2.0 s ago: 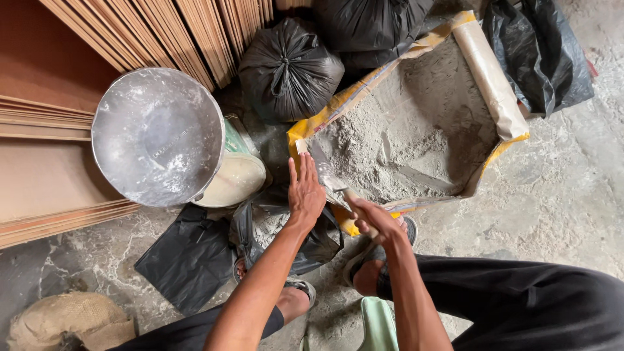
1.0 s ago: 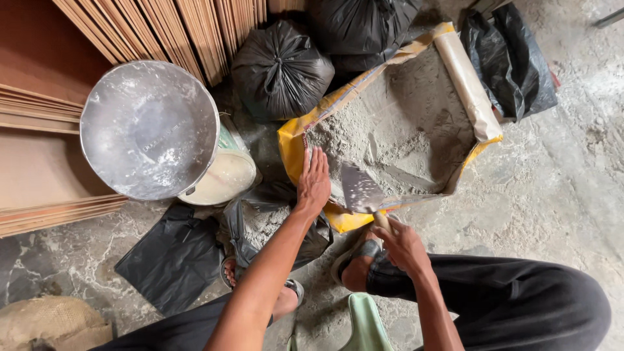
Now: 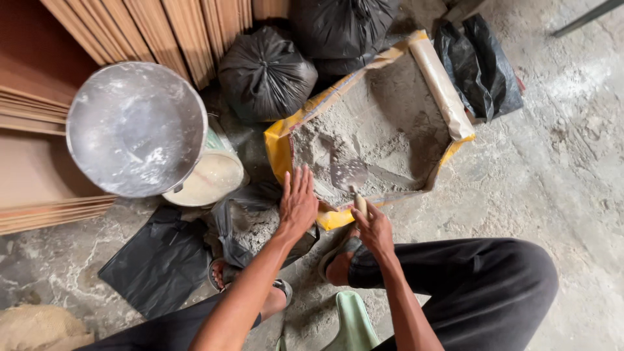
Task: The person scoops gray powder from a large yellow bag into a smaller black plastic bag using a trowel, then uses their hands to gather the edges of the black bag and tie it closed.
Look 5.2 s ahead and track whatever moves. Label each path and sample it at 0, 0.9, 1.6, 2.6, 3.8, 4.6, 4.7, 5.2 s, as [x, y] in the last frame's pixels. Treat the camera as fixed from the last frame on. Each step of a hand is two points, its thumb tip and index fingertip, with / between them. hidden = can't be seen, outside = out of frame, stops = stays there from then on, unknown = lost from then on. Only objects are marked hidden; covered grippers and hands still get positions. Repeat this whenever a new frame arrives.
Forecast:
metal trowel with wooden handle: [351, 181] [306, 247] [284, 239] [366, 201] [344, 186] [327, 244] [315, 247] [278, 238]
left hand: [313, 197]/[310, 173] [249, 254]/[234, 234] [245, 260]/[231, 239] [319, 178]/[320, 157] [319, 194]/[308, 167] [253, 246]/[248, 225] [247, 249]/[242, 225] [240, 255]/[233, 231]
right hand: [349, 209]/[359, 200] [331, 283]/[338, 259] [311, 265]/[291, 245] [368, 233]/[379, 223] [344, 217]/[353, 203] [352, 287]/[354, 265] [343, 289]/[346, 265] [301, 263]/[292, 245]

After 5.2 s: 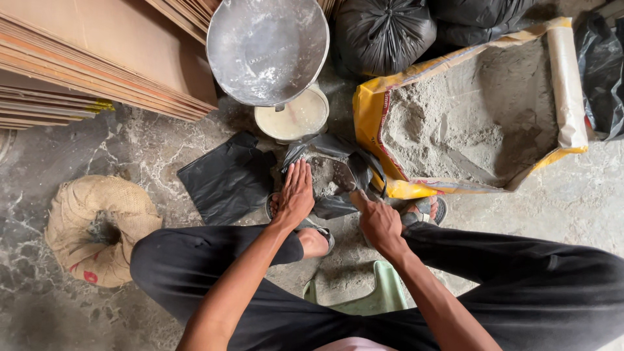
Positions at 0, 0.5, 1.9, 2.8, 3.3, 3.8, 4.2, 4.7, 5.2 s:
metal trowel with wooden handle: [348, 183] [355, 186] [427, 135] [442, 148] [423, 187] [346, 183] [374, 190] [429, 173] [405, 149]
left hand: [307, 189]/[307, 165] [309, 187]/[311, 163] [389, 129]/[389, 107] [394, 141]/[396, 119] [341, 186]/[338, 167] [314, 191]/[310, 170] [320, 188]/[320, 167] [390, 148]/[394, 129] [390, 144]/[389, 119]
right hand: [364, 212]/[358, 194] [375, 227]/[364, 199] [414, 158]/[423, 153] [433, 176]/[436, 177] [428, 232]/[428, 220] [358, 218]/[361, 203] [384, 243]/[387, 223] [431, 204]/[435, 199] [410, 175]/[411, 177]

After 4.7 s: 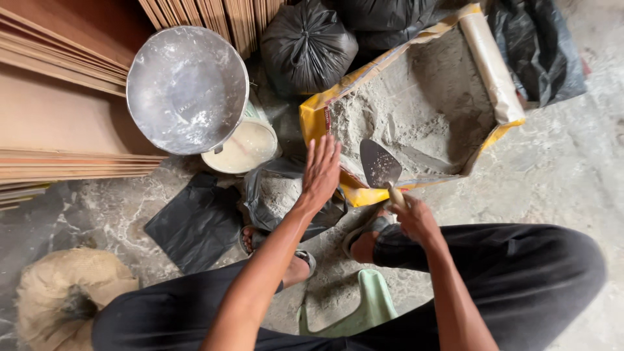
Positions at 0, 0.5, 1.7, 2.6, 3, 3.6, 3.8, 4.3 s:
metal trowel with wooden handle: [384, 175] [358, 156] [338, 203] [368, 145] stops
small black plastic bag of powder: [291, 199] [291, 199] [291, 199] [291, 199] [291, 197] [277, 200] [276, 203] [252, 228]
left hand: [337, 162]/[337, 144] [339, 157]/[332, 134] [285, 211]/[285, 185] [355, 171]/[348, 151] [268, 197]/[238, 185] [293, 249]/[255, 199] [299, 221]/[263, 189] [265, 230]/[245, 195]
right hand: [389, 208]/[394, 201] [365, 183]/[367, 184] [356, 250]/[360, 230] [379, 194]/[384, 169] [329, 197]/[336, 204] [272, 213]/[283, 212] [271, 230]/[283, 228] [237, 260]/[253, 270]

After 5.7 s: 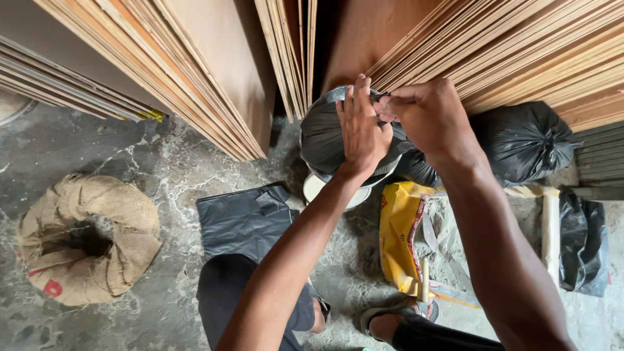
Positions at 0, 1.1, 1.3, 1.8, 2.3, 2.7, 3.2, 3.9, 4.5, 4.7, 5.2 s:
small black plastic bag of powder: [349, 135] [352, 135] [355, 134] [355, 134] [355, 134] [355, 134] [353, 131] [349, 133] [364, 209] [355, 249] [345, 241]
left hand: [378, 121]/[367, 76] [409, 145]/[378, 105] [400, 167]/[371, 126] [354, 286]/[340, 253] [356, 321]/[344, 289] [369, 282]/[355, 247] [394, 183]/[365, 124] [380, 143]/[353, 104] [405, 213]/[379, 192] [405, 255]/[373, 230] [364, 260]/[354, 237]
right hand: [387, 103]/[372, 114] [405, 114]/[410, 123] [424, 137]/[426, 129] [388, 303]/[398, 276] [377, 345]/[387, 318] [388, 302]/[402, 276] [396, 134]/[409, 122] [390, 122]/[383, 124] [434, 231]/[450, 284] [411, 268]/[437, 311] [370, 260]/[371, 271]

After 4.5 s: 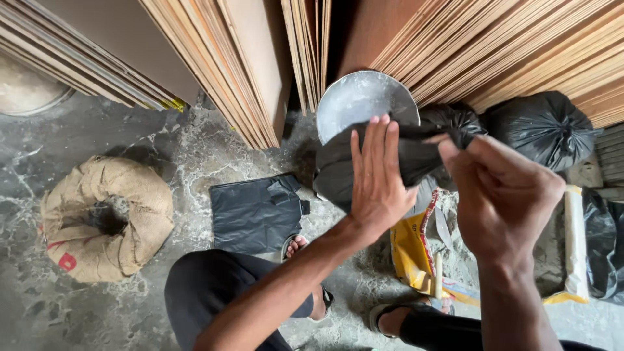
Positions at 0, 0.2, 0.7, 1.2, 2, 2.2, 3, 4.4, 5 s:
metal trowel with wooden handle: [443, 241] [443, 241] [443, 241] [443, 241] [446, 240] [441, 237] [439, 238] [439, 268] [401, 258]
small black plastic bag of powder: [375, 164] [366, 209] [355, 230] [358, 232] [372, 238] stops
left hand: [418, 172]/[391, 131] [418, 219]/[385, 180] [375, 245]/[365, 218] [380, 259]/[372, 245] [354, 232]/[353, 211] [398, 248]/[407, 238] [423, 256]/[425, 233] [368, 251]/[370, 224] [354, 249]/[356, 223]
right hand: [447, 144]/[464, 198] [424, 198]/[451, 241] [381, 239]/[382, 251] [382, 243]/[382, 250] [435, 267]/[449, 269] [426, 273]/[437, 272] [439, 255]/[432, 260] [460, 318]/[457, 332] [405, 296]/[410, 291]

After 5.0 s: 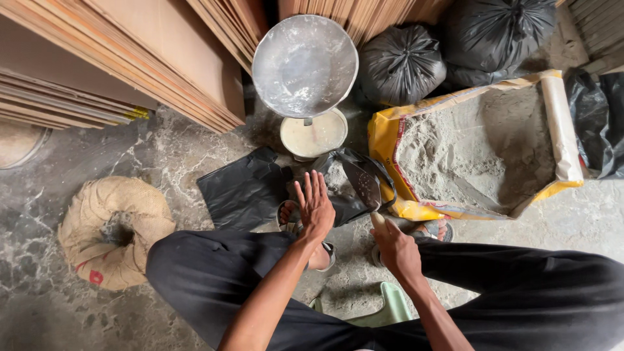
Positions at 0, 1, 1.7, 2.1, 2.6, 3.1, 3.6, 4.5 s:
metal trowel with wooden handle: [370, 196] [439, 170] [432, 174] stops
small black plastic bag of powder: [343, 185] [343, 185] [340, 197] [337, 198] [330, 193] stops
left hand: [325, 200]/[320, 176] [342, 193]/[336, 165] [306, 179]/[302, 179] [307, 191]/[304, 188] [330, 181]/[334, 179] [337, 189]/[344, 179] [337, 198]/[352, 184] [341, 195]/[342, 195]
right hand: [371, 228]/[378, 223] [414, 192]/[423, 189] [374, 182]/[380, 176] [373, 183]/[378, 182] [347, 194]/[353, 190] [346, 192]/[344, 173] [345, 187]/[341, 186] [346, 184]/[345, 187]

